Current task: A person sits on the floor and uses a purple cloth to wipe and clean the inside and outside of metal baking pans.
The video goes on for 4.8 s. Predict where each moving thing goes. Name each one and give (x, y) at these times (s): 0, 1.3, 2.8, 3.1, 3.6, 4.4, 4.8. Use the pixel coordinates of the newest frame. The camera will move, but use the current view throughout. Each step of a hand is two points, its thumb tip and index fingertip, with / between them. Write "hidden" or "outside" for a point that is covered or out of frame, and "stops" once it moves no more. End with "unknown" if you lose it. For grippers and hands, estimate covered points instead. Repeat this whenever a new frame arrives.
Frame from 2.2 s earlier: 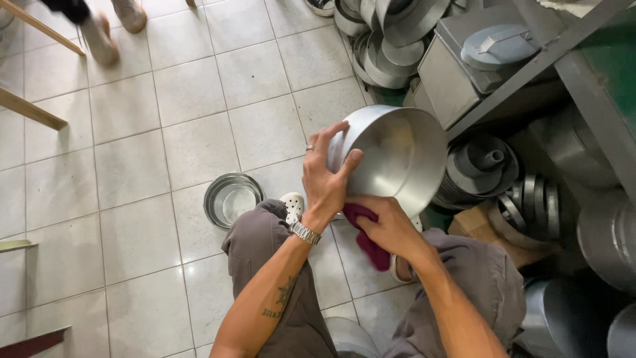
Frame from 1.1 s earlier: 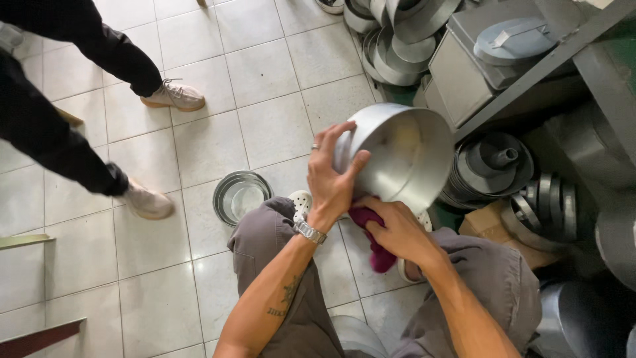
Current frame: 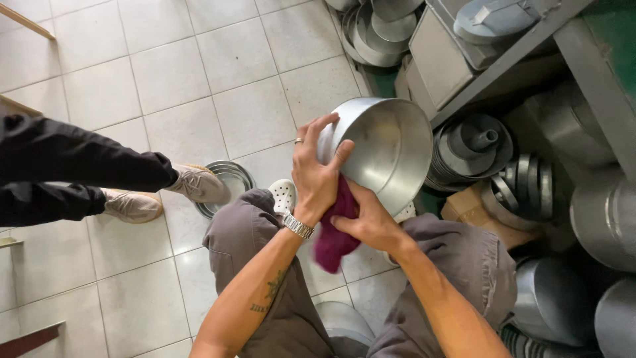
round metal baking pan: (378, 154) (354, 125) (392, 148) (385, 170) (371, 140) (353, 134) (359, 131)
purple cloth: (336, 227) (374, 177) (374, 153) (367, 169) (350, 209) (329, 190) (335, 180)
left hand: (355, 142)/(337, 113) (321, 113)/(308, 89) (342, 123)/(334, 103) (358, 141)/(349, 116) (360, 159)/(342, 113) (334, 124)/(310, 99) (337, 122)/(312, 96)
right hand: (331, 222)/(319, 188) (385, 207)/(349, 181) (403, 172)/(380, 140) (338, 199)/(329, 183) (347, 204)/(344, 204) (326, 214)/(316, 207) (321, 205)/(326, 201)

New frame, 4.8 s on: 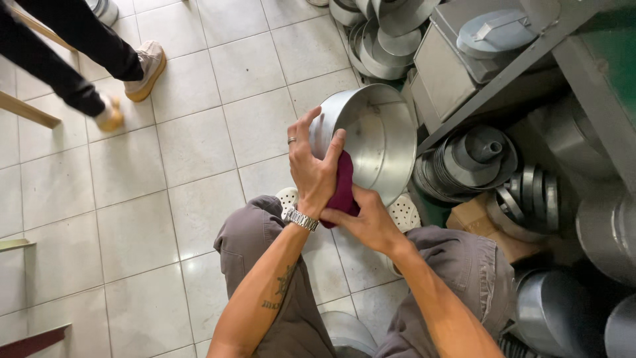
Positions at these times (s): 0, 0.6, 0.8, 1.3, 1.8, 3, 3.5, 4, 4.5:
round metal baking pan: (364, 142) (355, 134) (356, 162) (367, 206) (345, 195) (347, 178) (337, 188) (361, 186) (368, 185)
purple cloth: (341, 189) (344, 193) (361, 207) (413, 173) (450, 157) (370, 169) (359, 178) (411, 177) (409, 169)
left hand: (343, 133)/(320, 108) (321, 115)/(306, 94) (338, 131)/(328, 112) (383, 187)/(369, 186) (352, 170)/(338, 185) (346, 141)/(350, 158) (341, 157)/(350, 161) (360, 171)/(367, 175) (364, 161)/(357, 181)
right hand: (326, 213)/(332, 209) (345, 207)/(345, 209) (365, 213)/(368, 213) (420, 164)/(416, 154) (460, 150)/(472, 138) (375, 180)/(353, 148) (366, 197)/(354, 159) (433, 152)/(416, 147) (428, 143)/(402, 138)

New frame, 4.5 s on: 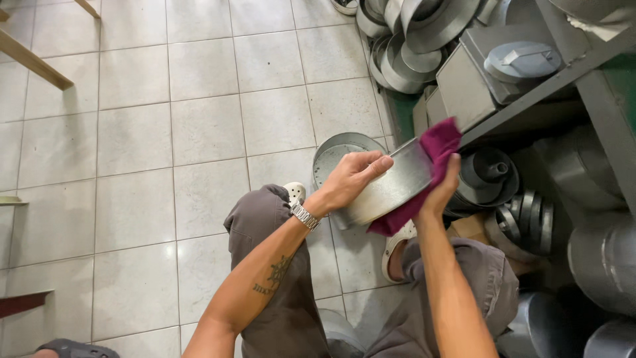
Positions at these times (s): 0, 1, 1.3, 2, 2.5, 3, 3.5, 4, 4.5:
round metal baking pan: (388, 184) (351, 208) (356, 208) (357, 186) (348, 173) (356, 169) (370, 192) (378, 212) (368, 172)
purple cloth: (427, 174) (405, 189) (402, 187) (390, 182) (401, 168) (396, 174) (426, 197) (438, 199) (436, 181)
left hand: (390, 159)/(378, 179) (368, 166)/(386, 167) (385, 147)/(378, 184) (396, 163)/(383, 167) (362, 143)/(356, 148) (375, 151)/(369, 149) (399, 172)/(395, 177) (410, 171)/(405, 191) (387, 157)/(382, 157)
right hand: (451, 152)/(424, 145) (416, 192)/(415, 166) (420, 171)/(426, 148) (413, 184)/(424, 154) (503, 179)/(438, 148) (456, 166)/(436, 157) (448, 198)/(449, 183) (469, 192)/(460, 176) (459, 182)/(460, 166)

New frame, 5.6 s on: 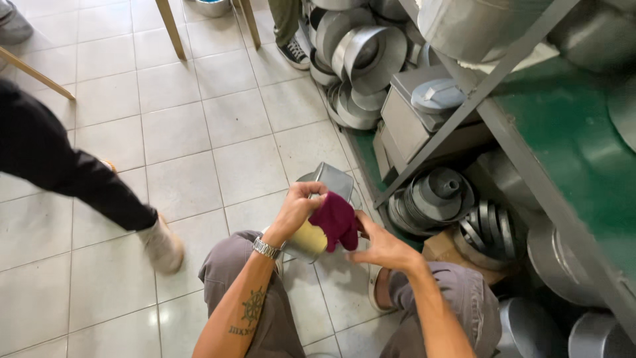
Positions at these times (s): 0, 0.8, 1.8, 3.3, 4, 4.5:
round metal baking pan: (318, 214) (313, 209) (333, 211) (331, 227) (372, 214) (352, 225)
purple cloth: (336, 220) (351, 219) (378, 203) (349, 215) (404, 195) (377, 207)
left hand: (330, 204)/(332, 206) (330, 184)/(331, 195) (331, 196)/(333, 199) (333, 193)/(336, 210) (346, 200)/(341, 224) (344, 206)/(344, 217)
right hand: (340, 259)/(340, 217) (337, 223)/(343, 210) (379, 203)/(378, 177) (345, 218)/(345, 204) (415, 183)/(397, 183) (397, 195)/(378, 183)

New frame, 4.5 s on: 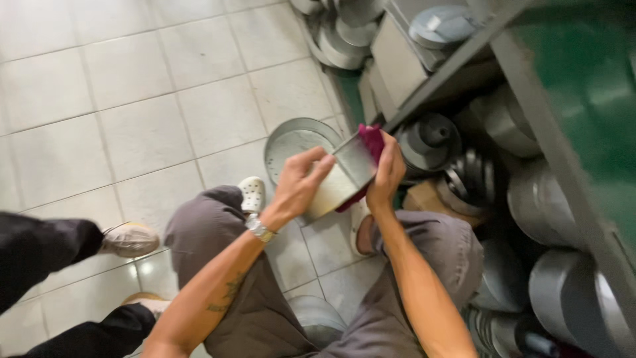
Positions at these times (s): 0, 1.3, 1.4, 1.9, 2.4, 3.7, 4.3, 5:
round metal baking pan: (340, 179) (330, 130) (332, 129) (329, 144) (323, 124) (336, 135) (332, 139) (325, 139)
purple cloth: (368, 159) (336, 160) (330, 159) (376, 162) (343, 159) (323, 173) (328, 188) (337, 159)
left hand: (331, 159)/(332, 171) (336, 112)/(299, 67) (329, 118)/(295, 84) (300, 142)/(303, 93) (287, 132)/(287, 74) (307, 140)/(309, 89) (307, 136)/(305, 91) (304, 134)/(301, 90)
right hand: (390, 146)/(369, 132) (309, 160)/(327, 149) (310, 159)/(324, 150) (416, 119)/(400, 118) (334, 157)/(343, 128) (318, 196)/(323, 145) (313, 191)/(307, 171) (328, 154)/(327, 141)

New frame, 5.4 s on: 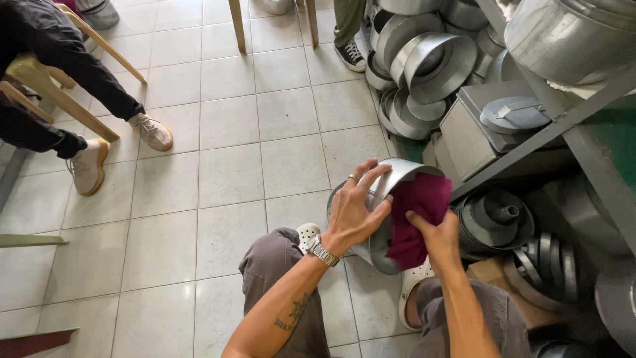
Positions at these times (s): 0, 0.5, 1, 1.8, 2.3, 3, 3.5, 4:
round metal baking pan: (396, 207) (407, 209) (410, 208) (426, 214) (428, 212) (416, 206) (414, 207) (424, 210)
purple cloth: (417, 215) (409, 236) (421, 232) (425, 239) (416, 241) (422, 232) (415, 235) (405, 242)
left hand: (389, 202)/(391, 167) (390, 232)/(407, 188) (385, 240)/(405, 182) (392, 243)/(423, 194) (392, 237)/(420, 189) (380, 227)/(411, 183) (375, 229)/(412, 186) (388, 231)/(419, 187)
right hand: (400, 212)/(411, 200) (422, 202)/(425, 192) (455, 193)/(445, 188) (461, 195)/(451, 195) (437, 199)/(432, 196) (462, 193)/(448, 188) (445, 194)/(437, 194) (419, 202)/(417, 196)

